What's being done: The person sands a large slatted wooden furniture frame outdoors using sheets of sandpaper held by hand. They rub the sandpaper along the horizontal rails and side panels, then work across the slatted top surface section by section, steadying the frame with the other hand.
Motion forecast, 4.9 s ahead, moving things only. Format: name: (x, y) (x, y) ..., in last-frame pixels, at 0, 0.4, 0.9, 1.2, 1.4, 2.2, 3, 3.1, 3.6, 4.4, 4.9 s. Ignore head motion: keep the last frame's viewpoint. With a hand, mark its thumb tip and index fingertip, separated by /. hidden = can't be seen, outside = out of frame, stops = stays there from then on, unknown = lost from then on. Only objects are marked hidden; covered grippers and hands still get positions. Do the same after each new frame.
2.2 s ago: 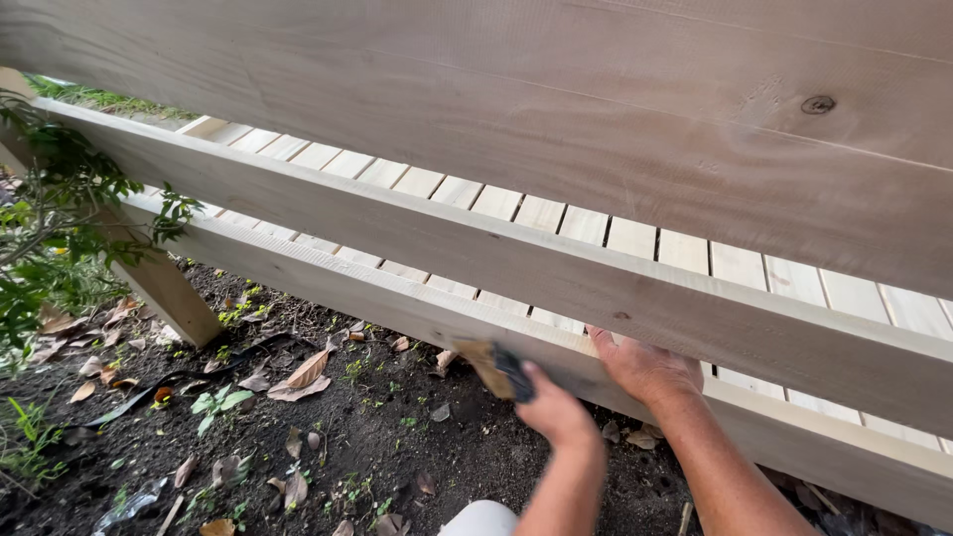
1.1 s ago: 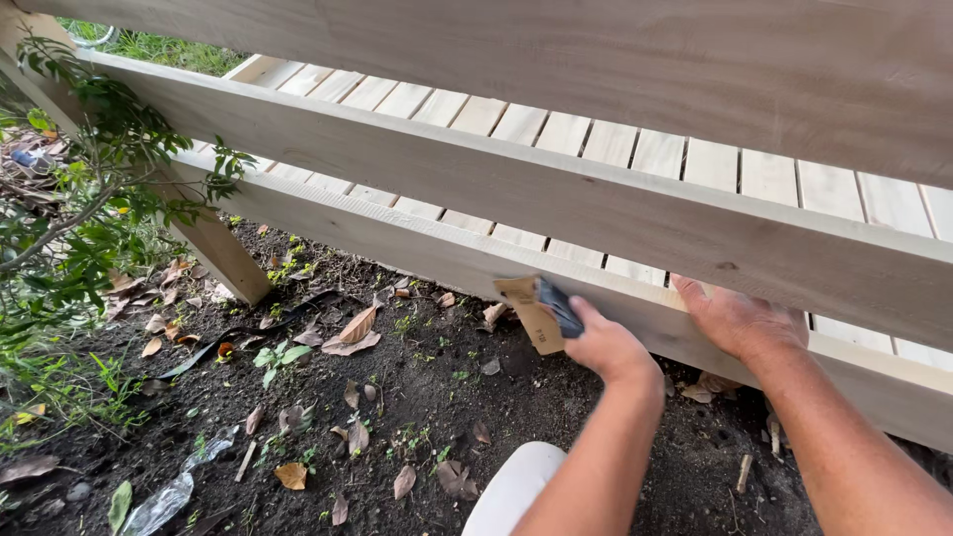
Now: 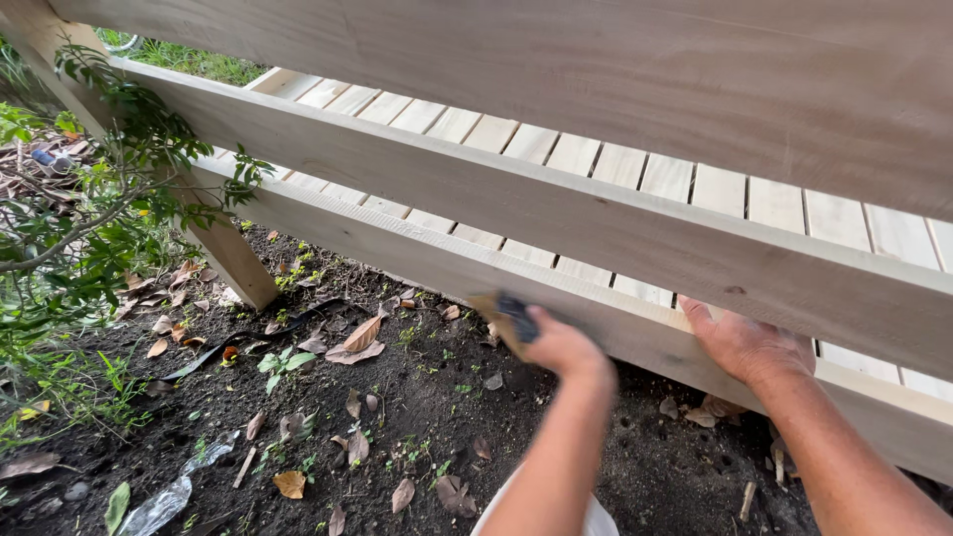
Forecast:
folded brown and black sandpaper sheets: (506, 320) (526, 322) (531, 325) (441, 290) (515, 322) (463, 306) (378, 260) (393, 258) (375, 259) (601, 310) (592, 309)
left hand: (529, 307)/(521, 303) (555, 314)/(536, 313) (563, 322)/(537, 319) (460, 287)/(473, 288) (538, 318)/(546, 318) (477, 296)/(484, 294) (407, 247)/(407, 252) (419, 245)/(394, 247) (443, 249)/(444, 239) (680, 345)/(685, 302) (662, 344)/(676, 306)
right hand: (681, 299)/(717, 276) (684, 300)/(722, 277) (684, 301)/(721, 284) (686, 302)/(720, 284) (686, 301)/(720, 281) (684, 302)/(718, 283) (687, 305)/(717, 289) (686, 302)/(716, 287) (686, 304)/(719, 280) (701, 304)/(715, 284) (838, 325)/(865, 302)

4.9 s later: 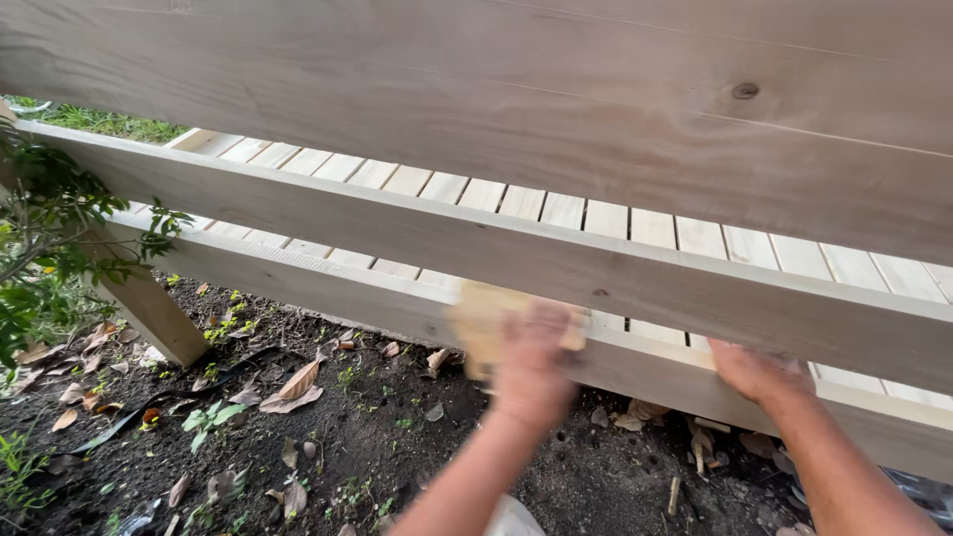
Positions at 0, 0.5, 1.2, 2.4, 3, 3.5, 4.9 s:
folded brown and black sandpaper sheets: (503, 326) (430, 312) (488, 320) (412, 303) (504, 332) (527, 363) (620, 381)
left hand: (566, 351)/(574, 316) (505, 317)/(505, 293) (532, 348)/(566, 323) (486, 313)/(489, 282) (507, 376)/(550, 367) (530, 399)/(559, 396) (623, 403)/(658, 408)
right hand: (706, 319)/(728, 299) (712, 319)/(737, 304) (719, 315)/(734, 314) (734, 316)/(747, 313) (727, 318)/(741, 323) (731, 317)/(748, 320) (729, 322)/(751, 325)

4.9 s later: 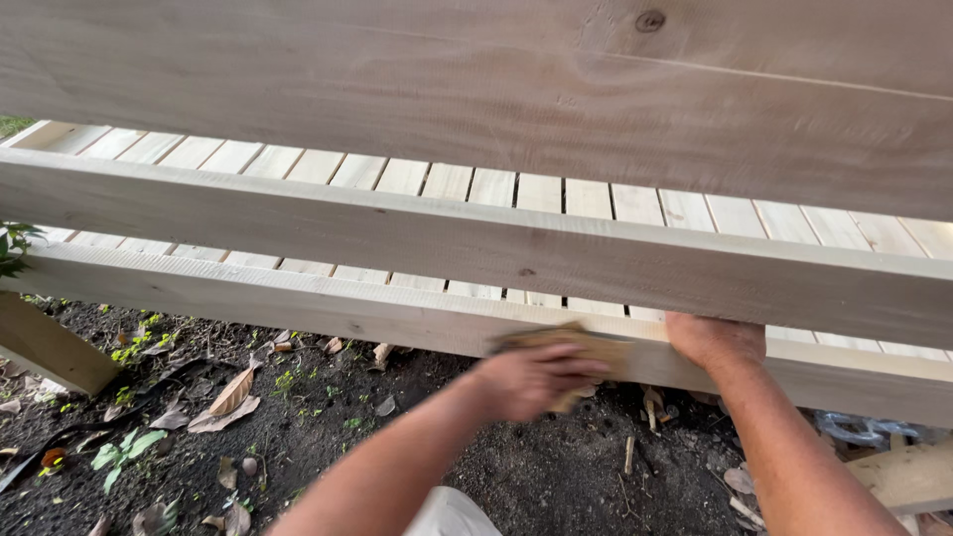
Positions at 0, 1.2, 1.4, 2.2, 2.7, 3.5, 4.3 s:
folded brown and black sandpaper sheets: (563, 357) (569, 357) (515, 347) (386, 331) (376, 337) (344, 327) (298, 298)
left hand: (567, 381)/(603, 380) (569, 390)/(601, 378) (512, 375)/(535, 353) (393, 383)/(420, 365) (388, 369)/(422, 359) (367, 318)/(357, 320) (347, 283)/(301, 270)
right hand: (667, 284)/(688, 284) (668, 279)/(690, 270) (669, 278)/(688, 265) (642, 272)/(660, 261) (550, 268)/(580, 253) (547, 264)/(582, 239) (545, 269)/(582, 263)

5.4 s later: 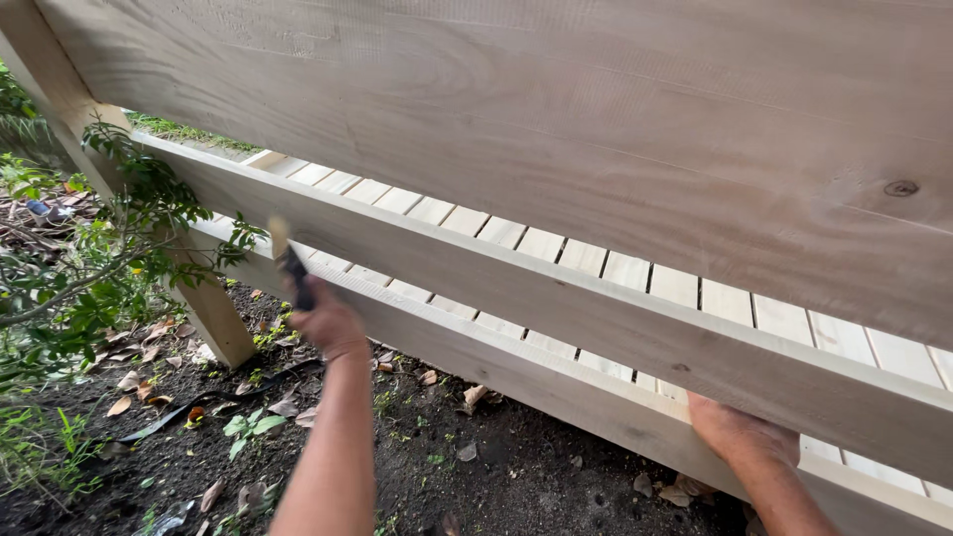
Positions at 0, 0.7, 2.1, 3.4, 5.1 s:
folded brown and black sandpaper sheets: (289, 265) (323, 239) (364, 267) (412, 290) (550, 291)
left hand: (302, 256)/(293, 256) (355, 222)/(328, 241) (392, 266)/(399, 265) (438, 285)/(439, 293) (577, 280)/(553, 243)
right hand: (690, 362)/(717, 363) (691, 371)/(714, 385) (696, 366)/(723, 371) (694, 362)/(723, 356) (690, 368)/(717, 375)

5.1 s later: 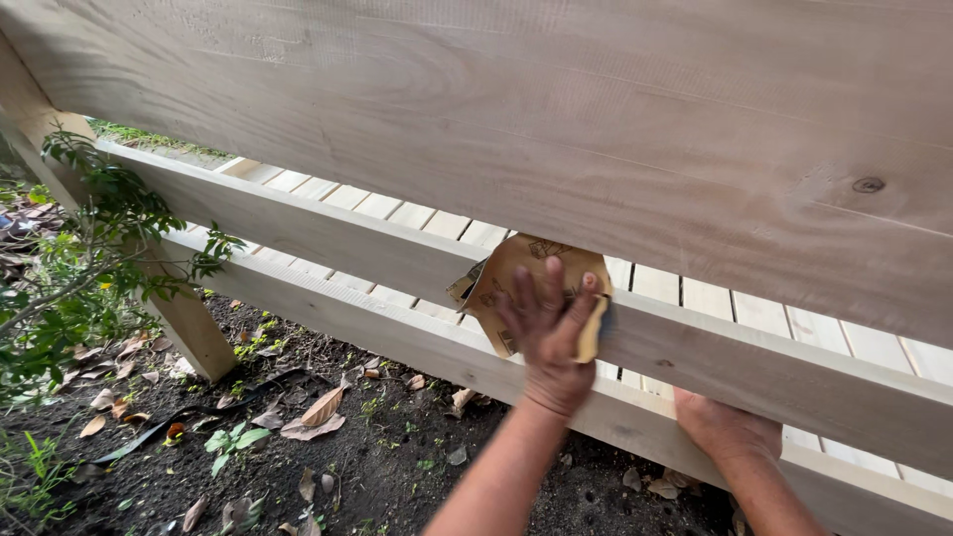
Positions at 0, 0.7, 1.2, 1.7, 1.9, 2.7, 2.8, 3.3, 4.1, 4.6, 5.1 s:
folded brown and black sandpaper sheets: (533, 293) (573, 310) (676, 344) (816, 377) (732, 350) (901, 412) (833, 403) (841, 419) (718, 377) (683, 361) (687, 368)
left hand: (560, 282)/(535, 245) (623, 345)/(655, 318) (659, 384)/(740, 375) (819, 409)/(909, 407) (746, 378)/(834, 379) (905, 455)/outside (826, 441)/(885, 444) (768, 411)/(819, 394) (718, 433)/(768, 421) (687, 405)/(746, 406) (690, 407)/(738, 392)
right hand: (674, 364)/(700, 370) (674, 382)/(697, 366) (745, 416)/(750, 429) (940, 495)/(932, 494) outside outside outside outside outside outside outside

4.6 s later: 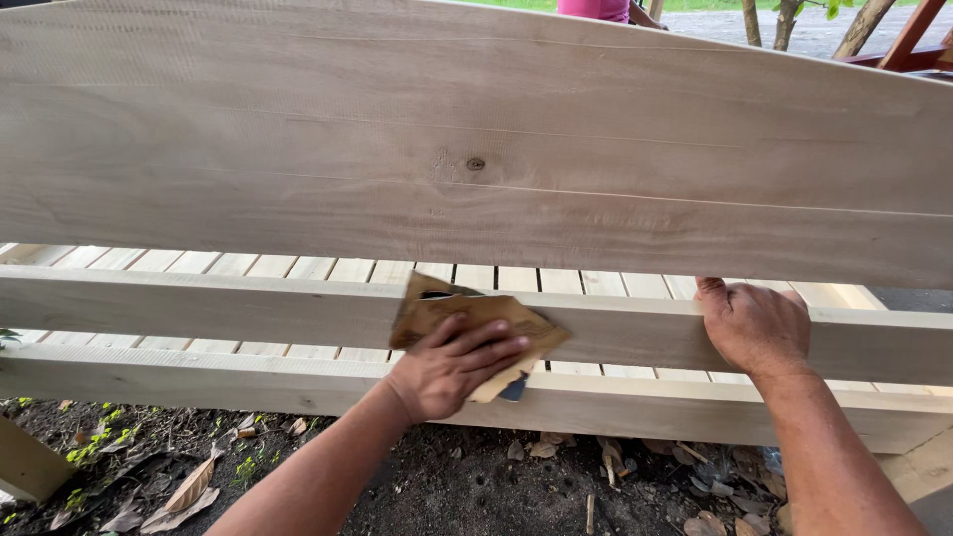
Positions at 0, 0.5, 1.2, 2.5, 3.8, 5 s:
folded brown and black sandpaper sheets: (476, 332) (489, 338) (567, 348) (689, 340) (419, 303) (32, 123)
left hand: (486, 368)/(531, 356) (496, 370)/(532, 346) (572, 385)/(613, 364) (691, 393)/(727, 372) (425, 320)/(466, 302) (100, 101)/(7, 64)
right hand: (704, 273)/(706, 310) (705, 269)/(703, 308) (711, 271)/(691, 304) (773, 272)/(731, 297) (771, 291)/(789, 286) (546, 276)/(565, 302)

